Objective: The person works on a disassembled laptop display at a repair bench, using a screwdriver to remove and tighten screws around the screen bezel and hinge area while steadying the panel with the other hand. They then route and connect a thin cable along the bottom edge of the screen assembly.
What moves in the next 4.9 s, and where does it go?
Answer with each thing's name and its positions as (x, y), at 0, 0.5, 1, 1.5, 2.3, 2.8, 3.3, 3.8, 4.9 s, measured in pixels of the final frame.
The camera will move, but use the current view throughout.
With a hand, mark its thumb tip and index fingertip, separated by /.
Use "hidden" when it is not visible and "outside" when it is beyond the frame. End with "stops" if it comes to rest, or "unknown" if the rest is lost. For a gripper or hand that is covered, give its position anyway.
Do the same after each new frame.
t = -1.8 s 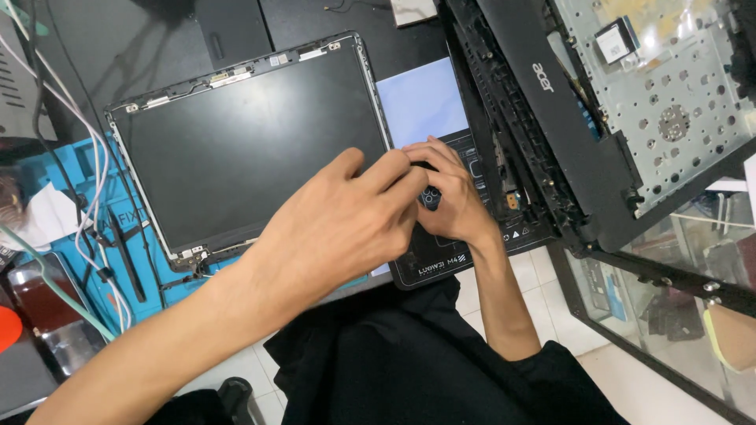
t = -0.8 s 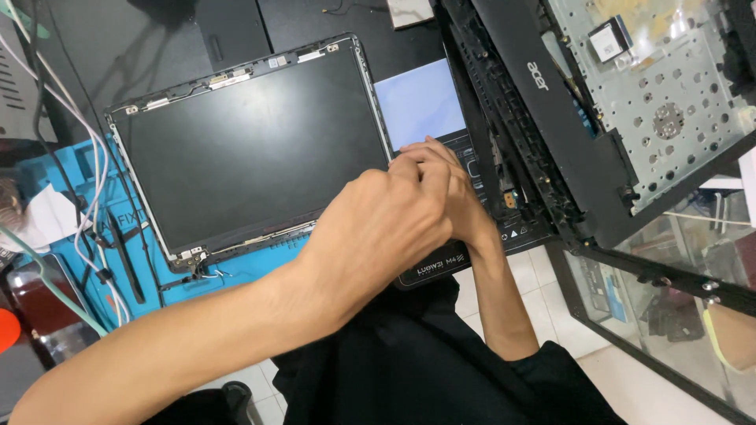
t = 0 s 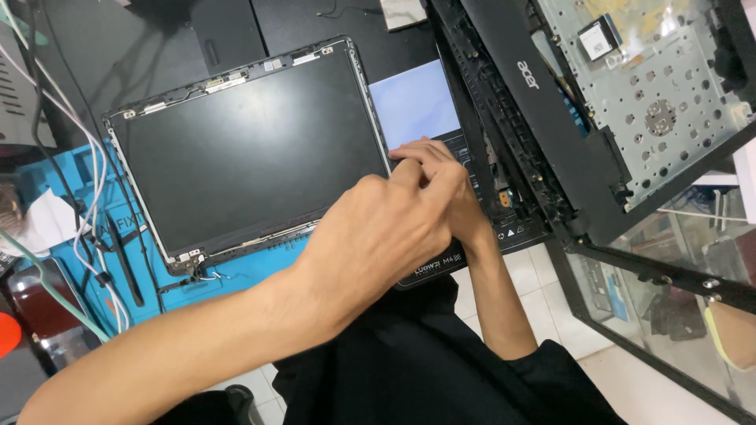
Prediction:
black-handled screwdriver with magnet: hidden hidden hidden hidden hidden hidden hidden (303, 203) (328, 214)
left hand: (399, 215)/(397, 192) (400, 209)/(401, 183) (398, 210)/(398, 186) (406, 209)/(408, 183) (406, 206)/(404, 178) (386, 210)/(377, 196) (340, 198)/(350, 180) (291, 205)/(279, 204) (325, 218)/(320, 214)
right hand: (401, 182)/(397, 155) (399, 188)/(397, 159) (399, 186)/(398, 163) (399, 185)/(398, 165) (399, 186)/(399, 165) (396, 193)/(397, 163) (408, 192)/(400, 185) (396, 195)/(391, 184) (433, 181)/(424, 161)

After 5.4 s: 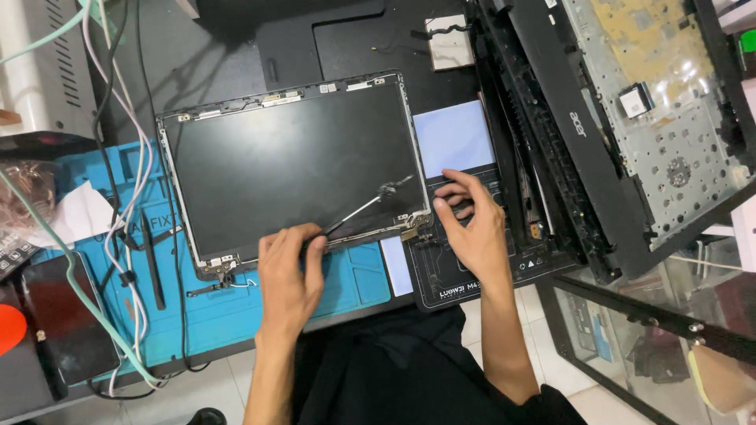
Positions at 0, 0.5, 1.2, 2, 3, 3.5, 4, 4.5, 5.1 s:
black-handled screwdriver with magnet: (343, 222) (157, 278) (168, 285) (164, 277) (164, 277) (164, 277) (151, 271) (247, 163) (367, 52)
metal hinge with long bracket: (187, 231) (187, 231) (187, 231) (173, 255) (155, 247) (156, 243) (229, 208) stops
left hand: (322, 238)/(319, 233) (160, 304)/(158, 307) (182, 301)/(168, 304) (204, 311)/(191, 296) (219, 308)/(188, 296) (174, 305)/(156, 305) (163, 307)/(149, 306) (215, 190)/(210, 176) (326, 55)/(325, 53)
right hand: (438, 201)/(446, 172) (422, 193)/(430, 190) (390, 255)/(388, 218) (405, 243)/(410, 225) (418, 239)/(439, 178) (422, 224)/(428, 151) (409, 131)/(407, 131) (396, 116)/(406, 126) (394, 114)/(406, 129)

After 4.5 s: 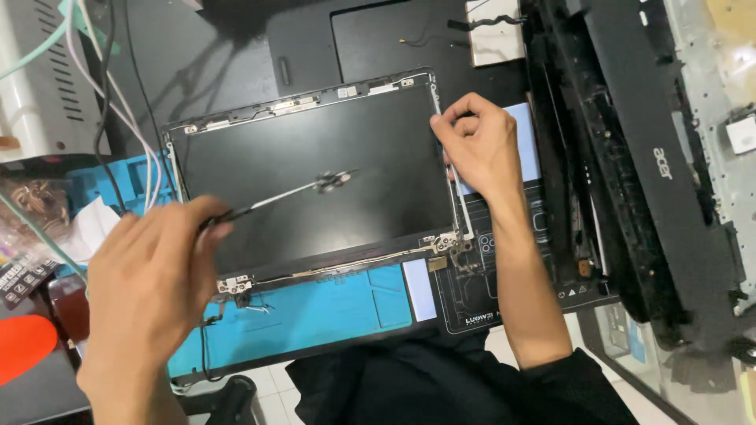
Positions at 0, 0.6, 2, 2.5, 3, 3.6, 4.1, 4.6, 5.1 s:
black-handled screwdriver with magnet: (254, 207) (404, 62) hidden hidden hidden (427, 73) (418, 76) (408, 79) (409, 79)
left hand: (221, 225)/(214, 212) (351, 61)/(349, 60) (471, 9)/(462, 23) unknown
right hand: (434, 117)/(445, 128) (431, 114)/(444, 131) (431, 116)/(442, 132) (425, 121)/(438, 139) (424, 140)/(445, 159) (451, 116)/(462, 103) (453, 114)/(468, 95) (446, 113)/(450, 104) (438, 114)/(442, 104)

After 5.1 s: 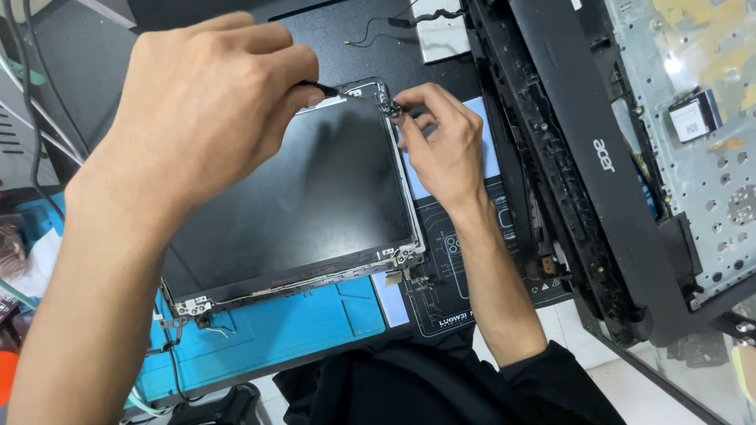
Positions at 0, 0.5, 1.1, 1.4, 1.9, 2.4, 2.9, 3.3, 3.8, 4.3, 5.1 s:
black-handled screwdriver with magnet: (334, 91) (313, 74) (341, 77) (341, 82) (334, 83) (329, 79) (324, 62) (339, 59) (354, 59) (371, 66) hidden
left hand: (313, 93)/(290, 84) (296, 77)/(272, 70) (325, 76)/(293, 70) (323, 80)/(304, 71) (310, 78)/(300, 66) (306, 77)/(294, 63) (311, 63)/(289, 50) (322, 51)/(312, 44) (322, 45)/(334, 42) (336, 45)/(346, 45) outside/(413, 0)
right hand: (397, 112)/(400, 101) (387, 116)/(407, 100) (388, 116)/(399, 104) (390, 117)/(393, 106) (386, 121)/(387, 78) (386, 119)/(385, 107) (376, 127)/(404, 124) (381, 132)/(407, 139) (384, 130)/(408, 140) stops

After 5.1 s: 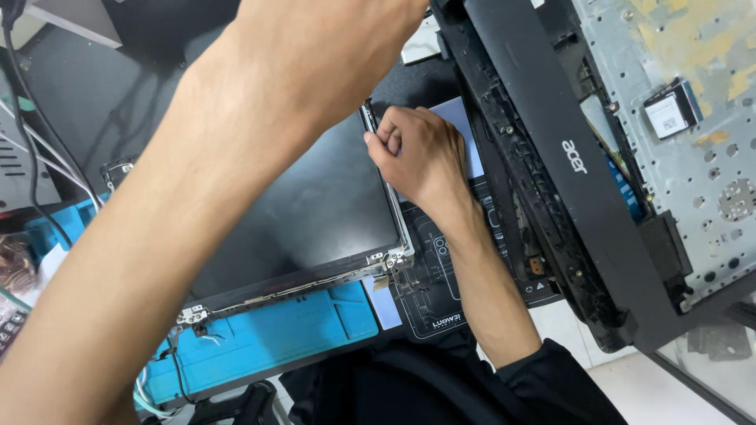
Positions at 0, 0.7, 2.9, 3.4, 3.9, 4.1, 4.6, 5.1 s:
black-handled screwdriver with magnet: hidden hidden hidden hidden hidden hidden (171, 164) (140, 326)
left hand: (363, 8)/(368, 13) (327, 30)/(347, 14) unknown
right hand: (370, 136)/(391, 146) (367, 132)/(389, 143) (369, 135)/(389, 144) (370, 136)/(391, 146) (371, 137)/(391, 146) (370, 137)/(391, 146) (368, 135)/(387, 142) (375, 145)/(390, 129)

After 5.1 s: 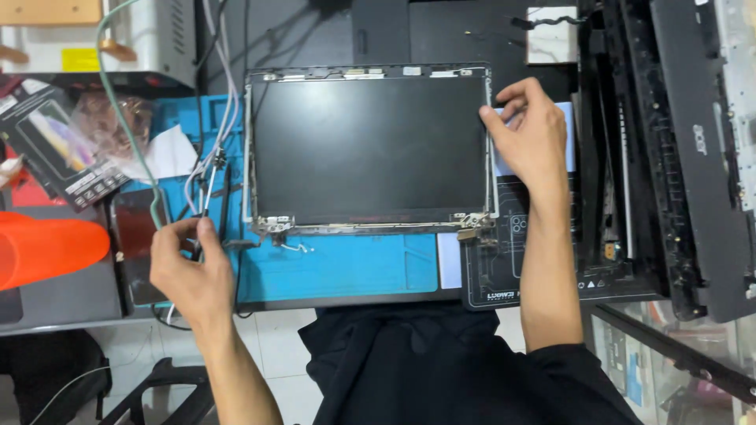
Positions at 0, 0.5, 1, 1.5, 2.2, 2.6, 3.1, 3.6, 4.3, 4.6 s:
black-handled screwdriver with magnet: (207, 207) (190, 223) (211, 220) stops
thin white antenna cable: (297, 248) (297, 248) (304, 247) (303, 248) (305, 245) (305, 239) (305, 239) (287, 234) (298, 240) (318, 246)
left hand: (204, 222)/(197, 227) (205, 238)/(197, 241) (307, 249)/(301, 242) (313, 254)/(308, 246) (321, 258)/(316, 253) (330, 264)/(319, 253) (296, 240)/(283, 227) (294, 244)/(278, 226) (310, 254)/(286, 234) (332, 262)/(309, 241)
right hand: (483, 112)/(501, 103) (408, 233)/(407, 204) (415, 222)/(411, 211) (334, 234)/(323, 211) (328, 229)/(315, 212) (327, 230)/(309, 214) (328, 232)/(309, 217) (330, 227)/(328, 210) (364, 221)/(362, 205) (363, 223)/(362, 205)

